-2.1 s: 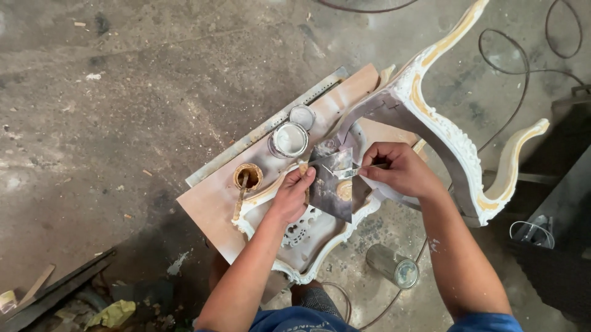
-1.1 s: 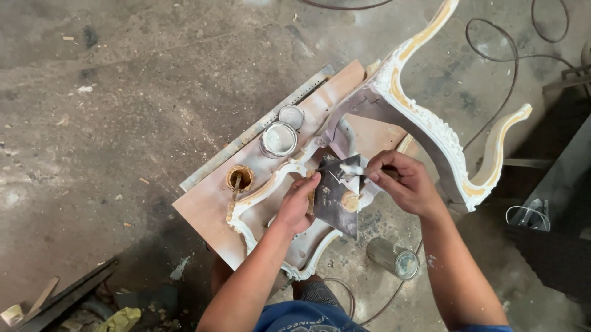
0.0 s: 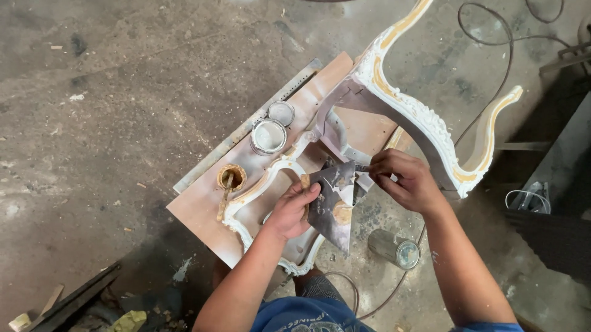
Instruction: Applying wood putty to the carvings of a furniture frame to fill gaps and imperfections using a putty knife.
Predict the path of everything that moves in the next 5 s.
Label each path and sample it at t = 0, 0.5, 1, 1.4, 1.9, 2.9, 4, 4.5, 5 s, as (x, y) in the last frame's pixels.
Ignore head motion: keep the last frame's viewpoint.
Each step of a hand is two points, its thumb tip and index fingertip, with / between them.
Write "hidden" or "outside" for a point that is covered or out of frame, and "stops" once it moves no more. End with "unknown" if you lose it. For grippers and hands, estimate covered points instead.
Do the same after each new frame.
wide metal putty scraper with wooden handle: (331, 205) (297, 200) (308, 246) (322, 309) outside outside outside outside outside
smaller dark metal putty scraper: hidden (284, 173) (316, 199) (428, 301) outside outside outside outside outside
small mixing stick: (364, 169) (324, 170) (327, 174) stops
left hand: (318, 183)/(323, 187) (281, 191)/(285, 190) (283, 228)/(289, 229) (303, 286)/(321, 277) outside outside outside outside outside
right hand: (371, 171)/(368, 173) (327, 170)/(333, 164) (358, 226)/(341, 212) (442, 309)/(454, 296) outside outside outside outside outside

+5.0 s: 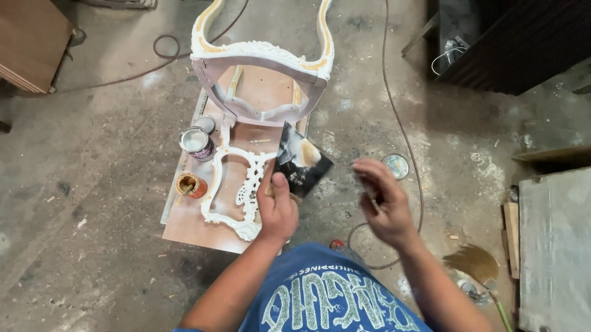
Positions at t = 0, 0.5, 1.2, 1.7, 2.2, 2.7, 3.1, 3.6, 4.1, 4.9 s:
wide metal putty scraper with wooden handle: (300, 163) (305, 157) (317, 161) (326, 178) (321, 190) (299, 203) (294, 205) (287, 163) (284, 163) (293, 168)
smaller dark metal putty scraper: (369, 192) (334, 186) (377, 186) (365, 171) (343, 186) (342, 187) (324, 210) (350, 187) (324, 172) (333, 186)
left hand: (278, 174)/(290, 153) (298, 180)/(299, 149) (286, 172)/(306, 176) (305, 164)/(315, 165) (323, 213)/(338, 195) (291, 214)/(299, 197) (289, 197)/(297, 193) (271, 175)/(278, 158) (279, 182)/(279, 154) (278, 188)/(289, 161)
right hand: (364, 194)/(355, 168) (339, 197)/(319, 171) (370, 193)/(363, 175) (373, 181)/(347, 170) (342, 196)/(345, 194) (349, 190)/(348, 178) (333, 217)/(313, 209) (342, 196)/(333, 175) (315, 182)/(313, 165) (327, 201)/(321, 181)

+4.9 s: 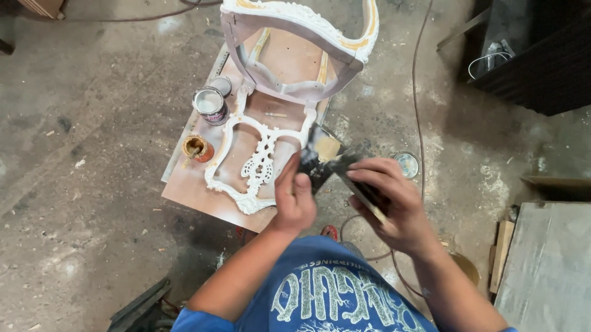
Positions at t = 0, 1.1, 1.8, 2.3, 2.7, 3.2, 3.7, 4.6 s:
wide metal putty scraper with wooden handle: (319, 157) (317, 161) (320, 173) (312, 160) (339, 192) (280, 191) (280, 198) (285, 206)
smaller dark metal putty scraper: (360, 184) (342, 182) (374, 196) (373, 177) (363, 186) (336, 181) (311, 197) (286, 180)
left hand: (301, 176)/(316, 147) (309, 187)/(309, 151) (283, 149)/(311, 147) (293, 167)/(304, 142) (338, 222)/(362, 200) (279, 207)/(296, 190) (271, 186)/(272, 181) (264, 211)/(267, 214)
right hand: (349, 199)/(348, 177) (329, 185)/(329, 164) (365, 206)/(363, 192) (379, 179)/(378, 161) (356, 198)/(352, 184) (338, 188)/(337, 179) (320, 210)/(294, 206) (329, 216)/(317, 189)

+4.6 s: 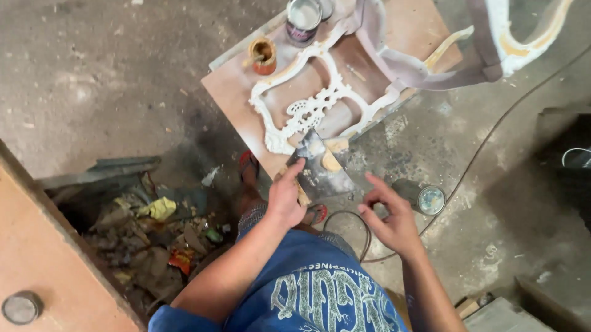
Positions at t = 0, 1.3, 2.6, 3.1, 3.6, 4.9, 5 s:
wide metal putty scraper with wooden handle: (319, 170) (245, 156) (307, 221) (306, 222) (306, 221) (311, 221) (312, 221)
smaller dark metal putty scraper: (337, 146) hidden (302, 207) (302, 206) (301, 205) (306, 205) (307, 205)
left hand: (299, 161)/(296, 165) (234, 163)/(236, 167) (303, 240)/(296, 227) (303, 240)/(296, 228) (303, 238)/(296, 226) (307, 238)/(301, 225) (307, 239)/(303, 226)
right hand: (359, 207)/(366, 175) (312, 143)/(292, 116) (287, 128)/(265, 107) (286, 133)/(269, 112) (287, 134)/(268, 111) (282, 136)/(269, 129) (284, 133)/(272, 124)

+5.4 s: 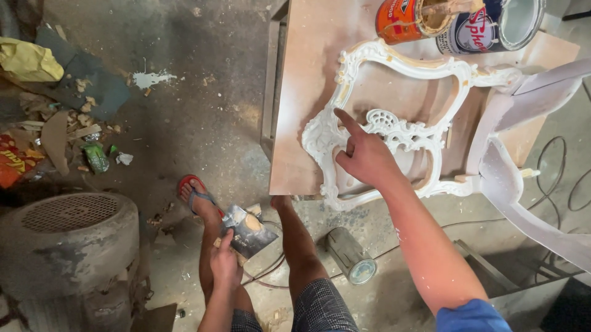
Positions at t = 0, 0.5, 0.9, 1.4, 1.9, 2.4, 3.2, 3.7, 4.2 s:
wide metal putty scraper with wooden handle: (248, 232) (250, 231) (250, 230) (251, 230) (247, 227) (235, 222) (235, 230) (253, 233) (251, 235)
smaller dark metal putty scraper: (254, 210) (259, 209) (258, 209) (260, 209) (259, 208) (251, 209) (252, 218) (273, 227) (273, 227)
left hand: (227, 253)/(230, 230) (234, 247)/(237, 229) (234, 247)/(236, 228) (234, 247)/(236, 228) (241, 254)/(231, 227) (234, 244)/(218, 222) (234, 250)/(215, 230) (244, 255)/(237, 234) (244, 257)/(238, 235)
right hand: (343, 155)/(337, 112) (351, 155)/(336, 112) (357, 148)/(339, 108) (369, 140)/(340, 121) (379, 127)/(390, 76) (360, 163)/(361, 117) (350, 195)/(330, 159) (358, 182)/(329, 164) (353, 186)/(326, 162)

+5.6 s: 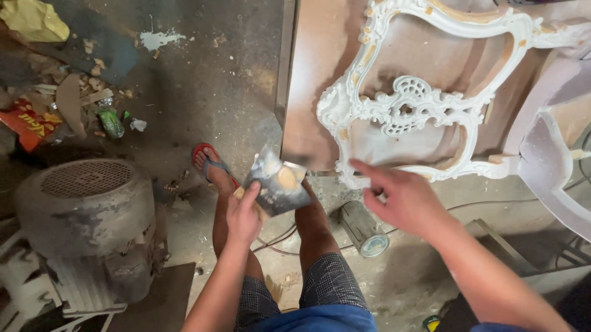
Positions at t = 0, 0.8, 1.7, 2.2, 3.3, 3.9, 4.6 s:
wide metal putty scraper with wooden handle: (275, 184) (303, 158) (253, 164) (264, 174) (274, 184) (273, 184) (268, 184)
smaller dark metal putty scraper: (295, 172) (332, 147) (276, 150) (286, 162) (296, 175) stops
left hand: (262, 196)/(257, 186) (282, 152)/(281, 159) (239, 178)/(231, 163) (248, 185)/(236, 171) (252, 188)/(245, 181) (253, 189)/(246, 178) (250, 193)/(244, 179)
right hand: (367, 194)/(350, 163) (344, 205)/(320, 167) (358, 181)/(348, 148) (355, 194)/(349, 156) (350, 191)/(347, 146) (355, 186)/(349, 146) (370, 202)/(372, 164)

